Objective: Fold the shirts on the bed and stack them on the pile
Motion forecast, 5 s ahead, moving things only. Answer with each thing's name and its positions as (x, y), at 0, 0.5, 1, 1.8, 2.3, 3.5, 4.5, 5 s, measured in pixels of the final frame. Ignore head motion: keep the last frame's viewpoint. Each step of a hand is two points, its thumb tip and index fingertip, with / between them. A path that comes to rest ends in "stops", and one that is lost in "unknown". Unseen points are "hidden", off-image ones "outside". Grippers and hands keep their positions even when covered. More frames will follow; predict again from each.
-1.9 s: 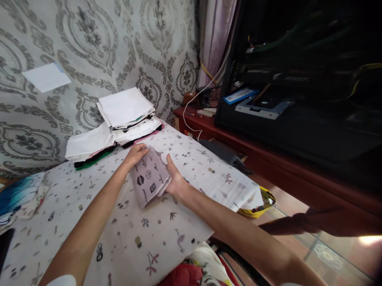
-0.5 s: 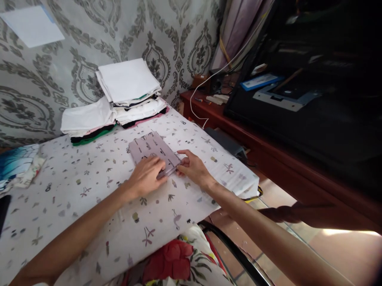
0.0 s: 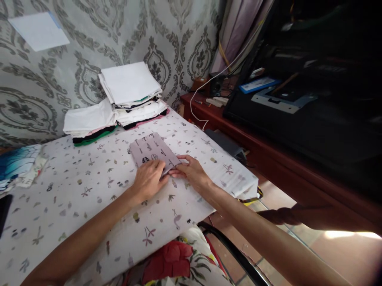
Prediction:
mauve printed shirt: (153, 153) (153, 154) (154, 160) (154, 162) (154, 162) (136, 165) (82, 115) (84, 116)
blue and white spider shirt: (16, 164) (16, 164) (16, 164) (16, 164) (16, 164) (16, 164) (16, 164) (6, 165)
left hand: (165, 173)/(163, 172) (165, 175)/(169, 173) (160, 169)/(156, 155) (133, 144)/(129, 150) (152, 180)/(154, 168) (112, 163)/(116, 164) (57, 115)/(52, 112) (14, 162)/(18, 159)
right hand: (174, 165)/(177, 157) (176, 163)/(177, 156) (147, 145)/(146, 140) (146, 147)/(147, 140) (147, 147)/(147, 141) (151, 149)/(156, 146) (95, 107)/(98, 103) (93, 138)/(90, 137)

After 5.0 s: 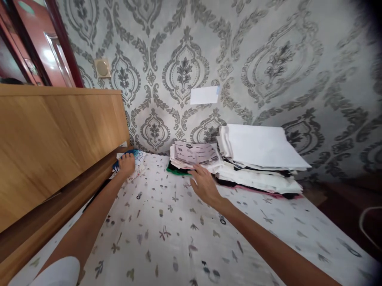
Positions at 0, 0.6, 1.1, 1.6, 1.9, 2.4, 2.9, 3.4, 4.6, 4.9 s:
blue and white spider shirt: (128, 158) (192, 221) (202, 235) outside outside (205, 238) (207, 228) (218, 248) (203, 285) (200, 274)
left hand: (135, 161)/(136, 159) (170, 206)/(172, 205) (187, 237)/(186, 230) (167, 263)/(169, 263) (168, 261)/(166, 255) (170, 189)/(172, 185) outside outside (190, 199)/(188, 191) (189, 192)/(188, 190)
right hand: (192, 178)/(187, 173) (197, 200)/(192, 195) (225, 255)/(212, 230) outside/(232, 266) (234, 265)/(214, 258) (269, 220)/(264, 204) (224, 262)/(217, 253) (307, 269)/(302, 266) (284, 228)/(278, 230) (269, 227)/(272, 231)

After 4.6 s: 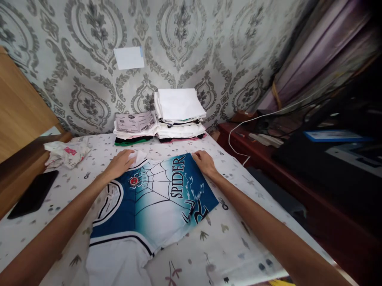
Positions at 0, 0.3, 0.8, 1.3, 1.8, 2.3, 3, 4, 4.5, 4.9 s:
blue and white spider shirt: (152, 207) (152, 202) (154, 201) (159, 199) (158, 200) (157, 201) (157, 198) (158, 209) (159, 208) (157, 210)
left hand: (135, 158)/(135, 154) (137, 155)/(137, 154) (141, 153)/(144, 151) (160, 163)/(160, 165) (154, 164)/(159, 163) (163, 172)/(162, 162) (175, 225)/(181, 204) (146, 192)/(150, 193) (131, 159)/(128, 156) (126, 164)/(125, 162)
right hand: (194, 153)/(193, 156) (188, 157)/(190, 158) (189, 156)/(190, 156) (192, 155)/(196, 156) (193, 152)/(197, 153) (194, 155)/(191, 151) (224, 237)/(227, 245) (194, 196)/(195, 203) (186, 160)/(183, 158) (193, 163)/(191, 163)

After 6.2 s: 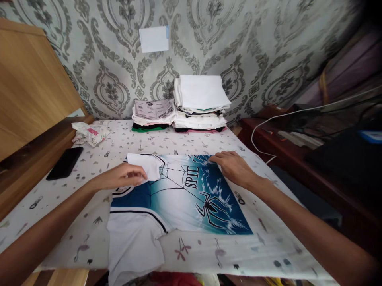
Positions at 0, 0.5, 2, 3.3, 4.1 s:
blue and white spider shirt: (172, 197) (172, 197) (164, 193) (173, 180) (174, 179)
left hand: (144, 176)/(146, 179) (148, 164)/(148, 152) (122, 251)/(117, 264) (135, 163)/(129, 170) (131, 179)/(131, 173)
right hand: (221, 162)/(207, 162) (185, 162)/(181, 152) (232, 219)/(224, 217) (217, 182)/(222, 191) (219, 181)/(219, 185)

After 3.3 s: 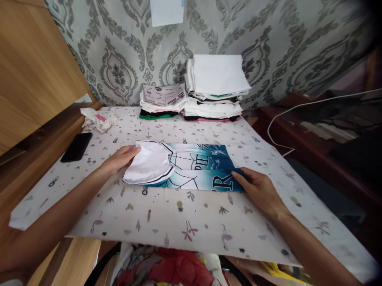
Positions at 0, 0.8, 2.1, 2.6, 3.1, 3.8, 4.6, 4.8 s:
left hand: (144, 149)/(138, 156) (140, 165)/(140, 159) (144, 191)/(154, 179) (143, 195)/(154, 179) (127, 184)/(132, 175) (123, 180)/(125, 179) (164, 152)/(168, 148) (192, 141)/(193, 143)
right hand: (230, 171)/(234, 181) (231, 171)/(230, 175) (150, 152)/(149, 153) (148, 153)/(144, 151) (139, 169)/(134, 164) (140, 170)/(136, 164) (198, 167)/(191, 162) (243, 177)/(241, 175)

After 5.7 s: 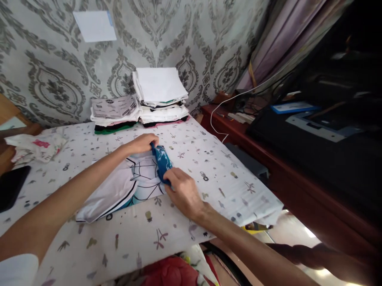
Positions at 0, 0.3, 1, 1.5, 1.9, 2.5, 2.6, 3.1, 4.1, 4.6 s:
blue and white spider shirt: (133, 181) (131, 183) (130, 182) (124, 185) (106, 179) (103, 183) (99, 188) (107, 186) (119, 170) (109, 114)
left hand: (151, 149)/(156, 149) (144, 150)/(150, 153) (148, 154)/(155, 148) (146, 148)/(153, 150) (93, 155)/(101, 154) (91, 159)/(102, 157) (106, 161)/(117, 159) (117, 157)/(125, 153) (98, 162)/(95, 164) (89, 115)/(88, 113)
right hand: (170, 182)/(165, 183) (157, 191)/(156, 187) (163, 181)/(166, 182) (155, 181)/(158, 180) (95, 201)/(87, 206) (80, 213)/(81, 215) (84, 210)/(84, 207) (87, 240)/(85, 214) (133, 155)/(139, 156) (131, 111)/(130, 101)

